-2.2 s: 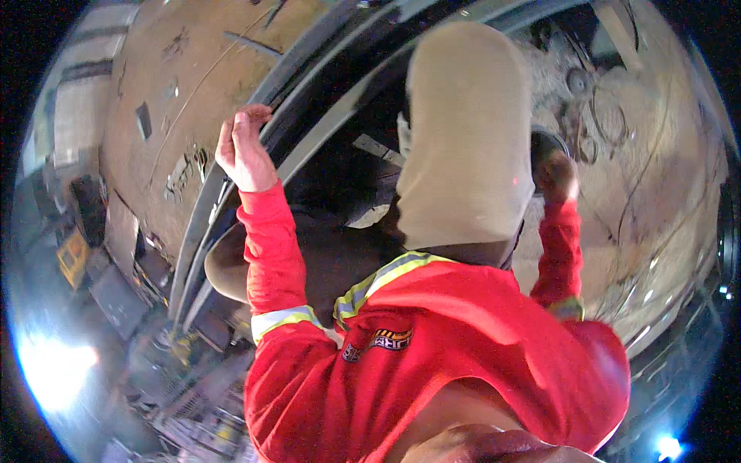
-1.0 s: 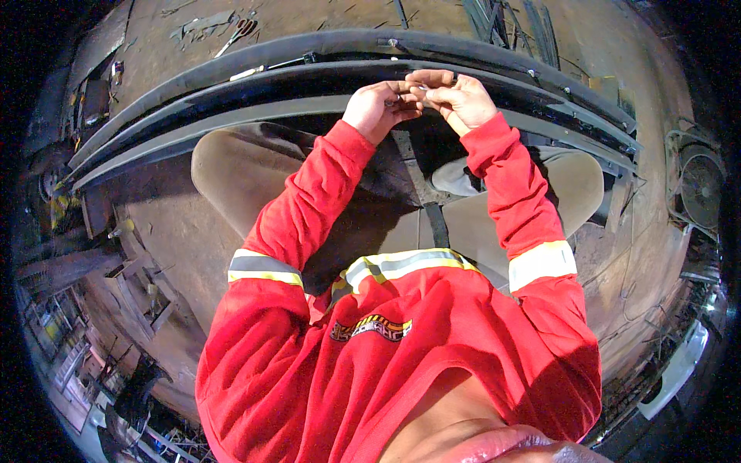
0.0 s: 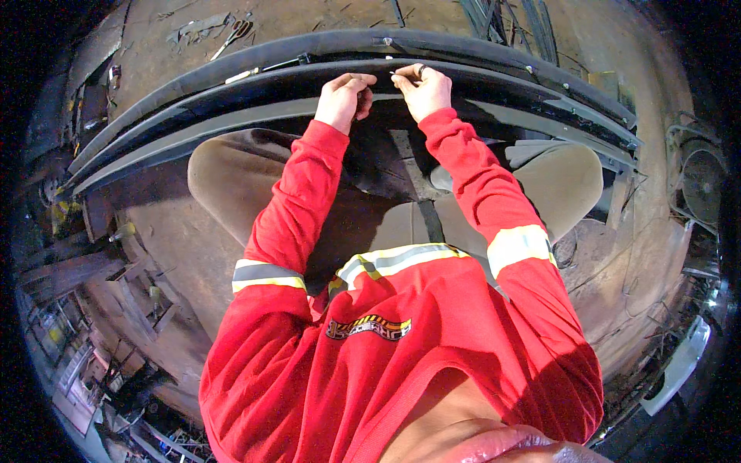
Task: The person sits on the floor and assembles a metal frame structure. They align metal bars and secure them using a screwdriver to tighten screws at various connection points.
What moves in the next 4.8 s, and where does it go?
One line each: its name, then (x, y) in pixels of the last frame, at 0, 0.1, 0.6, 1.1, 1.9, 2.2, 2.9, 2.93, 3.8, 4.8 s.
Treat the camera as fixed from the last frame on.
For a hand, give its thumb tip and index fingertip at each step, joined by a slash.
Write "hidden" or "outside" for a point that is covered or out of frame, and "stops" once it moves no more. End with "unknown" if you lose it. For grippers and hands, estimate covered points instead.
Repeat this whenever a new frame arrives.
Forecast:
small silver screw: (393, 73) (389, 73) (391, 73) (386, 81) (378, 97) (373, 96) hidden hidden hidden hidden
left hand: (362, 81)/(373, 81) (361, 80)/(369, 79) (363, 83)/(373, 77) (376, 79)/(380, 57) (373, 80)/(376, 82) (374, 80)/(374, 85) (374, 65)/(369, 45) (375, 67)/(374, 44) (374, 71)/(389, 54) (375, 71)/(389, 54)
right hand: (394, 78)/(398, 76) (389, 77)/(394, 75) (389, 73)/(400, 75) (390, 77)/(404, 74) (379, 99)/(386, 87) (377, 95)/(384, 91) (390, 82)/(399, 79) (390, 82)/(399, 79) (395, 77)/(406, 74) (400, 73)/(407, 79)

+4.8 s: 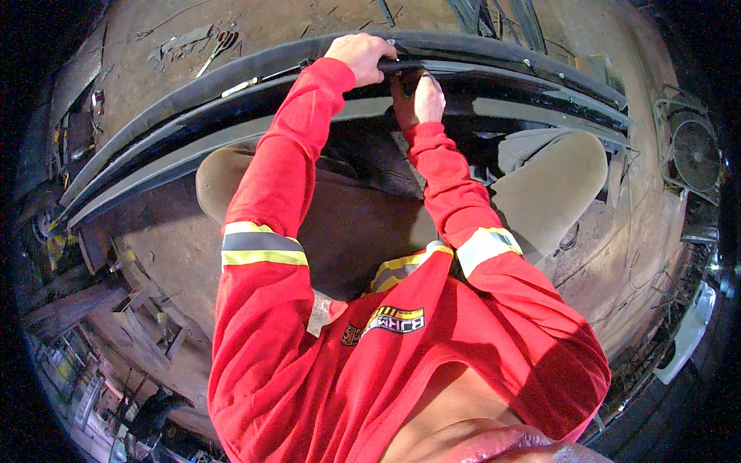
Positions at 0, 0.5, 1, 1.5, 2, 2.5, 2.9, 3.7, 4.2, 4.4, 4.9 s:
left hand: (378, 74)/(389, 56) (377, 74)/(389, 55) (376, 74)/(388, 55) (377, 74)/(388, 56) (373, 75)/(385, 56) (368, 16)/(408, 17) (447, 49)/(472, 59) (524, 89)/(531, 83) (519, 86)/(520, 83) (523, 87)/(524, 85) (520, 81)/(529, 83)
right hand: (402, 74)/(408, 79) (394, 78)/(401, 81) (392, 81)/(402, 85) (393, 77)/(400, 78) (402, 83)/(401, 88) (418, 65)/(422, 52) (460, 93)/(455, 78) (534, 106)/(534, 105) (538, 105)/(540, 107) (537, 106)/(538, 105) (529, 99)/(533, 99)

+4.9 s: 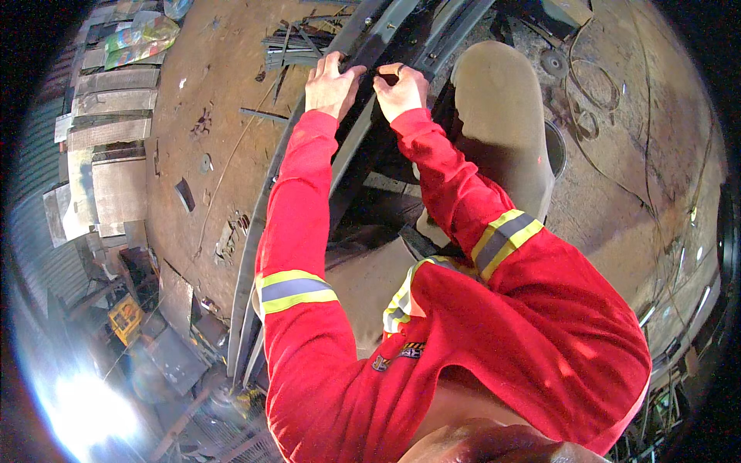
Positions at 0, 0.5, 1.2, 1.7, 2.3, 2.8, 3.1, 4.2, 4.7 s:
left hand: (355, 78)/(361, 67) (359, 79)/(363, 63) (358, 79)/(339, 57) (360, 78)/(342, 60) (360, 77)/(347, 63) stops

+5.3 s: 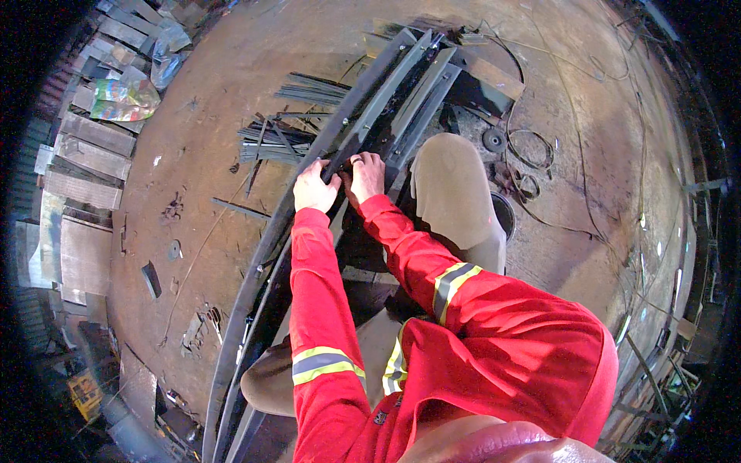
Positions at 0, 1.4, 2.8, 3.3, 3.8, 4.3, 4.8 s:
left hand: (334, 174)/(326, 162) (336, 175)/(327, 163) (333, 171)/(326, 161) (330, 170)/(325, 160) (326, 163)/(325, 156) (252, 249)/(248, 242) (253, 303)/(242, 307)
right hand: (348, 171)/(349, 164) (344, 176)/(349, 163) (345, 171)/(349, 161) (343, 168)/(352, 162) (343, 166)/(353, 161) (351, 156)/(358, 155) (353, 155)/(361, 152)

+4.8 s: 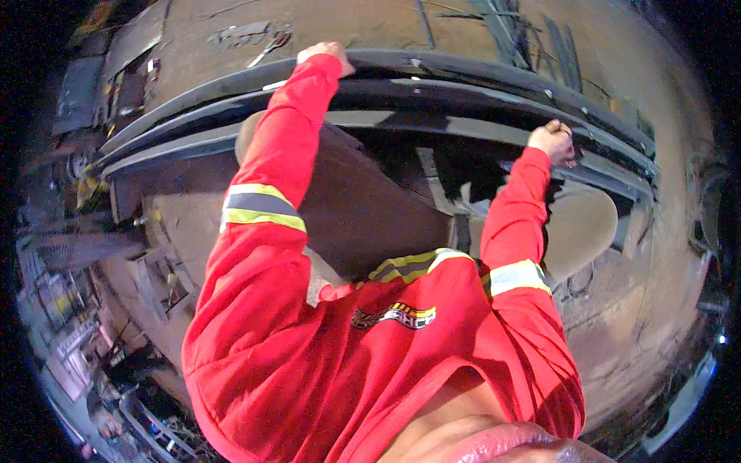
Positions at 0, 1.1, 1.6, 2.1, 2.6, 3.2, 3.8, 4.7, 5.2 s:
black ratchet wrench with socket: hidden (354, 69) (461, 56) (423, 104) (417, 101) (415, 101) (422, 101) (417, 99) (416, 105)
left hand: (349, 69)/(333, 60) (344, 79)/(347, 69) (334, 69)/(333, 64) (421, 108)/(409, 118) (414, 105)/(409, 113) (419, 105)/(401, 110) (422, 103)/(404, 110) (419, 101)/(407, 110) (416, 95)/(404, 108)
right hand: (553, 121)/(556, 127) (353, 79)/(358, 66) (438, 57)/(448, 46) (437, 119)/(432, 109) (415, 115)/(425, 107) (415, 115)/(427, 108) (434, 116)/(437, 107) (415, 116)/(426, 113) (413, 116)/(423, 114)

